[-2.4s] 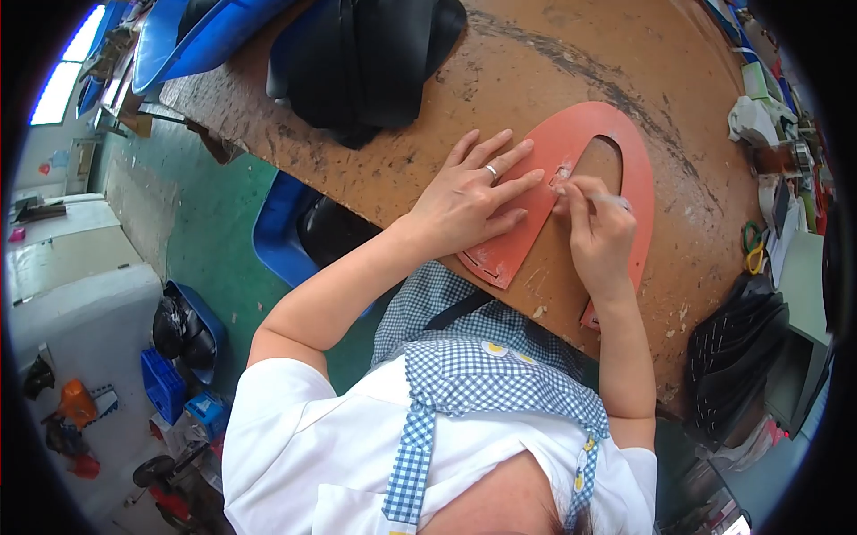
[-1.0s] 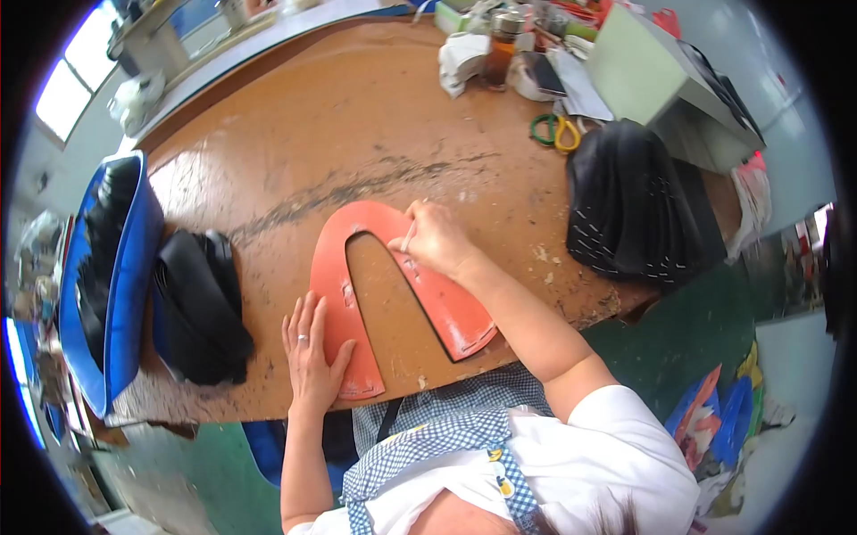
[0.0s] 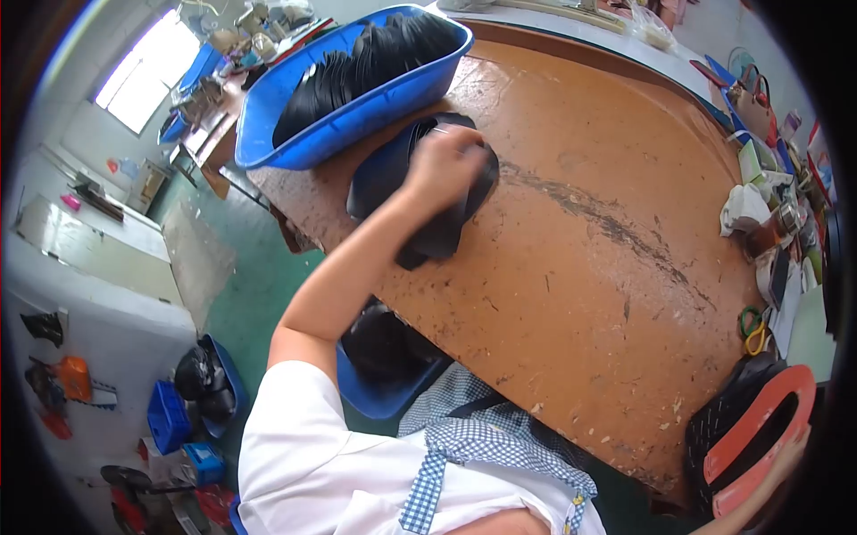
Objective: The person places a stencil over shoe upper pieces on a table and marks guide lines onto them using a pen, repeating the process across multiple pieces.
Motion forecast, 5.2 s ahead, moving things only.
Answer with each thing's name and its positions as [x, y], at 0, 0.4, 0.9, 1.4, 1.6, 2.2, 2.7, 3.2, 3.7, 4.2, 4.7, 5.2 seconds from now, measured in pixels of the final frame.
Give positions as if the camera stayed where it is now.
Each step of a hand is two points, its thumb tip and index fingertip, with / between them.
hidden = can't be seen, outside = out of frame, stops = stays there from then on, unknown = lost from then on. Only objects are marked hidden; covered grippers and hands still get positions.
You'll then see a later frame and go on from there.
orange U-shaped stencil: [783, 383] [801, 343] [686, 294] [750, 437] [755, 470] [623, 267] [623, 267] [623, 267] [623, 266] [604, 237] stops
white marking pen: hidden hidden hidden [786, 397] [796, 400] [728, 355] [740, 444] hidden [652, 316] [639, 276] stops
black U-shaped shoe upper piece: [773, 421] [764, 423] [753, 405] hidden hidden hidden hidden hidden hidden hidden hidden hidden
black U-shaped shoe upper piece: hidden [446, 145] [440, 130] [497, 313] [663, 236] [619, 236] [619, 239] [614, 233] [614, 235] [544, 331] [537, 351] [537, 351]
left hand: [479, 149]/[480, 139] [420, 122]/[413, 128] [420, 124]/[396, 104] [513, 344]/[557, 214] [639, 225]/[633, 200] [599, 238]/[597, 216] [599, 238]/[596, 217] [599, 239]/[595, 218] [599, 238]/[596, 216] [586, 225]/[584, 211] [593, 247]/[590, 229] [596, 244]/[592, 228]

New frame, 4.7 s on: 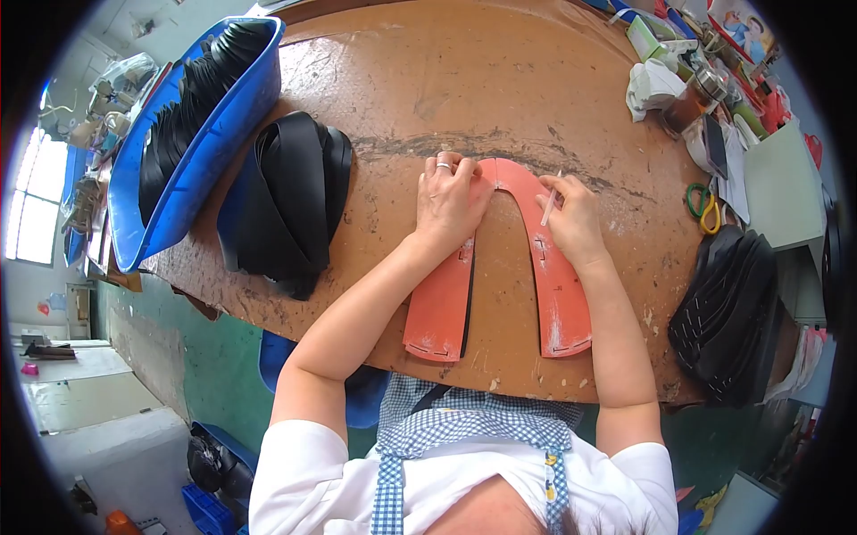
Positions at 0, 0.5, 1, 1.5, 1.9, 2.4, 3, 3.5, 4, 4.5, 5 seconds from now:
white marking pen: [552, 199] [549, 198] [548, 198] [534, 180] [528, 170] [553, 170] [563, 298] [561, 289] [578, 233] [582, 245] [581, 260]
left hand: [487, 191]/[476, 173] [489, 186]/[478, 172] [529, 236]/[523, 193] [531, 241]/[519, 191] [529, 242]/[515, 193] [529, 239]/[520, 192] [538, 251]/[524, 194] [537, 254]/[524, 193] [535, 255]/[523, 193] [537, 254]/[524, 192] [534, 247]/[522, 193]
right hand: [536, 199]/[541, 181] [534, 195]/[541, 181] [534, 194]/[540, 179] [515, 179]/[514, 172] [505, 176]/[507, 173] [526, 177]/[524, 176] [540, 308]/[567, 264] [538, 309]/[557, 266] [552, 231]/[550, 234] [557, 246]/[554, 247] [554, 258]/[552, 256]

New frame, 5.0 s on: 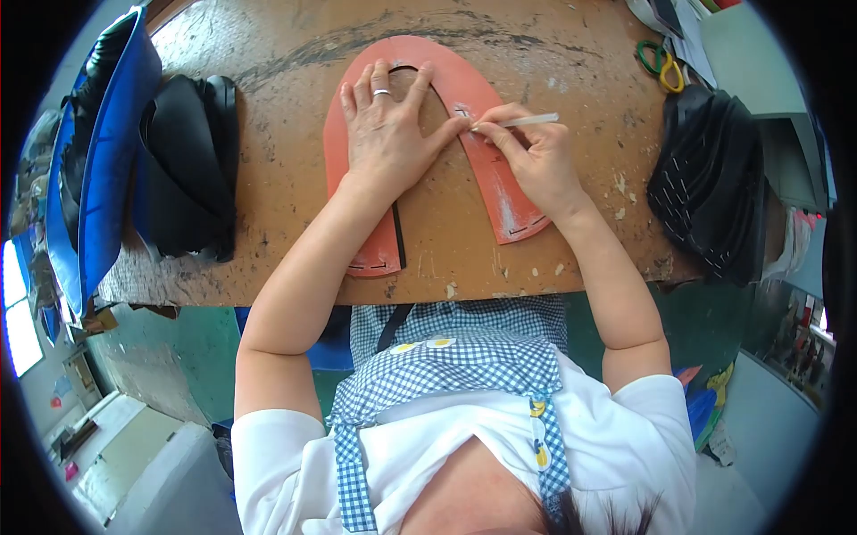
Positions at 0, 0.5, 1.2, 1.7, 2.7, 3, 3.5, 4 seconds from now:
orange U-shaped stencil: [402, 49] [402, 49] [402, 49] [402, 49] [379, 57] [376, 55] [356, 59] [356, 59]
white marking pen: [518, 122] [562, 203] [587, 225] [443, 56] [429, 54] [429, 54] [437, 71] [382, 118]
left hand: [459, 121]/[428, 66] [473, 152]/[427, 64] [473, 151]/[426, 66] [473, 150]/[413, 59] [377, 186]/[357, 142] [359, 195]/[360, 150] stops
right hand: [483, 126]/[480, 125] [522, 203]/[520, 200] [554, 218]/[554, 216] [423, 58]/[419, 52] [404, 63]/[407, 57] [402, 64]/[407, 57] [391, 76]/[389, 77] [358, 137]/[361, 132]

